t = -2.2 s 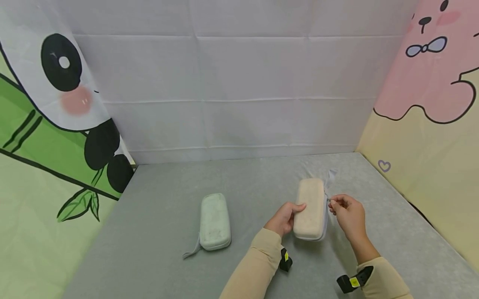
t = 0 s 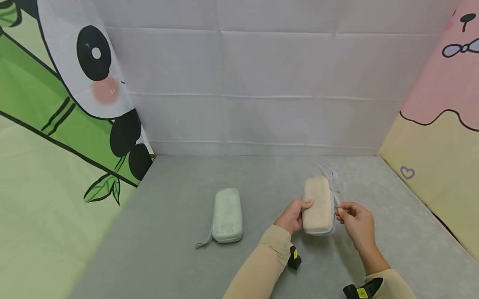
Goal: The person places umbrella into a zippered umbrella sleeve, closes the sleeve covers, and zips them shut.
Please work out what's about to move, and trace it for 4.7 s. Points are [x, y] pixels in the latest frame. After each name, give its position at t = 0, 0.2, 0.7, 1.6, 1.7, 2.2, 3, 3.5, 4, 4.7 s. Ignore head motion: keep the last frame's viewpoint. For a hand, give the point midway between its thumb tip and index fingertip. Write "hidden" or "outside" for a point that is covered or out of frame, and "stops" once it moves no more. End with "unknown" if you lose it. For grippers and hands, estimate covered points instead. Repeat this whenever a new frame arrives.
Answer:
beige zippered umbrella case: [318, 205] [318, 206] [316, 205] [314, 199] [314, 199] [315, 198] [313, 198] [311, 198] [309, 202] [308, 203]
left hand: [308, 202] [307, 202] [305, 201] [303, 196] [303, 195] [304, 194] [300, 193] [299, 193] [296, 198] [295, 198]
right hand: [330, 207] [329, 208] [327, 209] [327, 207] [327, 207] [328, 207] [328, 210] [327, 211] [325, 218] [324, 219]

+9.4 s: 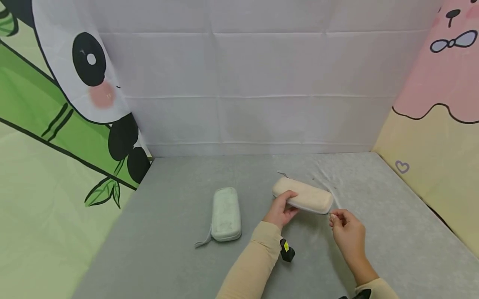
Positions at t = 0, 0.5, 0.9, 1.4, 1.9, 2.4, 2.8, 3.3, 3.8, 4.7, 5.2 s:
beige zippered umbrella case: [303, 195] [306, 200] [307, 201] [308, 200] [312, 200] [315, 205] [311, 214] [306, 220] [307, 219] [308, 209] [307, 205]
left hand: [288, 194] [280, 194] [280, 194] [282, 194] [285, 195] [289, 202] [293, 212] [292, 216] [293, 215] [295, 206] [293, 204]
right hand: [324, 214] [335, 209] [333, 211] [330, 210] [325, 210] [328, 208] [328, 207] [323, 211] stops

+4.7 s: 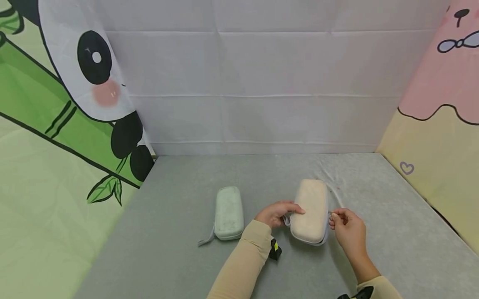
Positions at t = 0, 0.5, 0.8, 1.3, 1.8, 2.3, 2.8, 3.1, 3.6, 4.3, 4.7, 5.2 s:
beige zippered umbrella case: [310, 212] [308, 208] [307, 205] [304, 206] [303, 205] [301, 202] [301, 202] [302, 198] [303, 197] [301, 194] stops
left hand: [296, 209] [295, 207] [292, 206] [288, 207] [288, 206] [287, 202] [290, 204] [291, 200] [295, 198] stops
right hand: [324, 212] [323, 215] [322, 215] [319, 221] [319, 222] [318, 221] [324, 216] [324, 213] [325, 212] [321, 213] [318, 212] [314, 212]

